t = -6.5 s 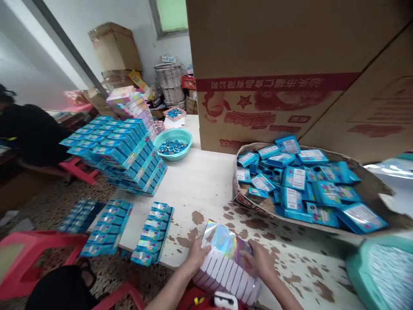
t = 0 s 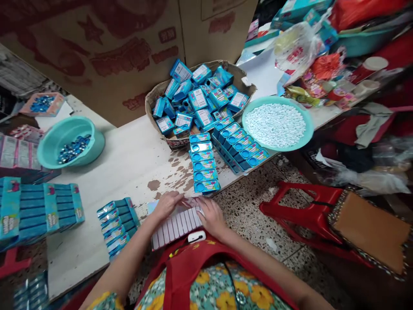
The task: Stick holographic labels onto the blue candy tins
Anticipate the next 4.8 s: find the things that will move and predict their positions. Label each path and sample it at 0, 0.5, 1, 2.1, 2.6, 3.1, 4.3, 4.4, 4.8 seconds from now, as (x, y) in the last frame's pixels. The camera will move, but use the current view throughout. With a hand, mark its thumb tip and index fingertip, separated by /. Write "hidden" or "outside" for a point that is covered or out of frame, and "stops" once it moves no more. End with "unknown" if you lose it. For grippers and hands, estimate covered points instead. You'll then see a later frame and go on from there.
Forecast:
holographic label sheet: (176, 222) (181, 216) (185, 210) (171, 209) (169, 205) (164, 203) (167, 212) (167, 212) (167, 205)

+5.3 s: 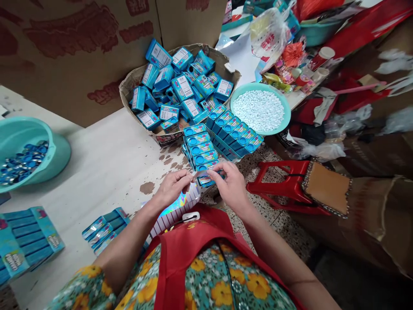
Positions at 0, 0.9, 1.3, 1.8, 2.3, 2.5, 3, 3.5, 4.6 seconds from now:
holographic label sheet: (174, 208) (173, 209) (169, 215) (171, 207) (176, 205) stops
left hand: (192, 175)/(191, 184) (189, 176)/(184, 178) (178, 192)/(180, 195) (174, 185)/(176, 185) (191, 162)/(192, 157) (193, 158)/(193, 158) (190, 156)/(191, 153) (199, 155)/(200, 151) (200, 138)/(195, 137)
right hand: (211, 170)/(213, 172) (221, 165)/(221, 157) (184, 203)/(178, 189) (185, 205)/(187, 206) (204, 159)/(207, 160) (210, 152)/(211, 153) (210, 152)/(211, 153) (216, 146)/(210, 150) (209, 146)/(204, 154)

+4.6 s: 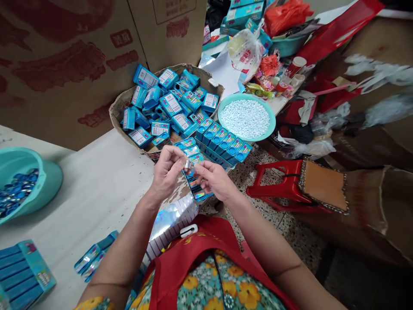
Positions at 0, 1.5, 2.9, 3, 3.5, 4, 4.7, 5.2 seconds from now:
holographic label sheet: (171, 224) (166, 231) (170, 226) (170, 226) (165, 232) (164, 232) (165, 228) (165, 228)
left hand: (186, 160)/(181, 158) (168, 211)/(169, 215) (182, 164)/(180, 161) (183, 165)/(181, 161) (166, 215)/(165, 219) (164, 211)/(165, 217) (172, 176)/(176, 168) (181, 162)/(177, 163)
right hand: (197, 164)/(194, 171) (176, 216)/(169, 206) (193, 159)/(198, 154) (195, 158)/(199, 153) (171, 219)/(163, 213) (175, 224)/(172, 222) (188, 167)/(189, 168) (194, 149)/(195, 145)

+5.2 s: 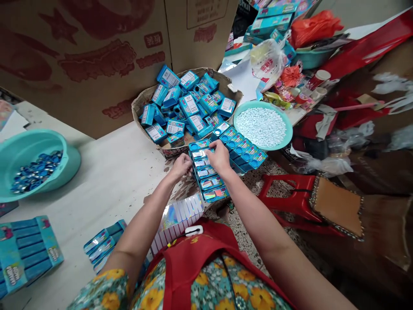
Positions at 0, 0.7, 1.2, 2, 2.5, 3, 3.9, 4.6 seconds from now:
holographic label sheet: (177, 220) (169, 224) (168, 226) (175, 219) (175, 219) (175, 219) (170, 225) (171, 223)
tray of blue candy tins: (208, 171) (208, 171) (208, 171) (208, 171) (209, 169) (110, 231) (105, 241) (105, 241)
left hand: (195, 160)/(190, 160) (165, 207)/(163, 212) (169, 200)/(174, 197) (190, 149)/(189, 147) unknown
right hand: (209, 148)/(211, 144) (176, 219)/(169, 206) (175, 201)/(176, 202) (202, 140)/(205, 134) (217, 157)/(206, 156) (113, 215)/(122, 199) (169, 218)/(162, 211) (189, 205)/(191, 207)

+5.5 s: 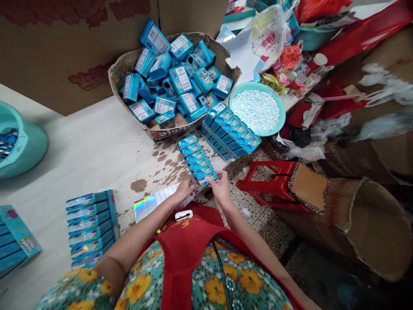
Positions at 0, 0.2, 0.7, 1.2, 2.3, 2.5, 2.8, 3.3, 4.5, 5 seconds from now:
holographic label sheet: (161, 204) (166, 207) (158, 211) (159, 211) (164, 207) (164, 207) (156, 214) (158, 209) (168, 205) (168, 205)
left hand: (197, 185)/(196, 185) (178, 187)/(176, 187) (147, 202)/(147, 205) (146, 196)/(147, 196) (195, 179)/(192, 178) (173, 181)/(172, 183) (143, 212)/(141, 213) (139, 202)/(137, 201) (182, 180)/(182, 183) (194, 168)/(190, 164)
right hand: (209, 177)/(215, 172) (217, 174)/(217, 172) (157, 203)/(150, 195) (155, 204)/(154, 205) (209, 169)/(211, 165) (210, 168)/(210, 163) (167, 187)/(165, 185) (151, 225)/(143, 208) (188, 174)/(188, 175) (204, 162)/(208, 159)

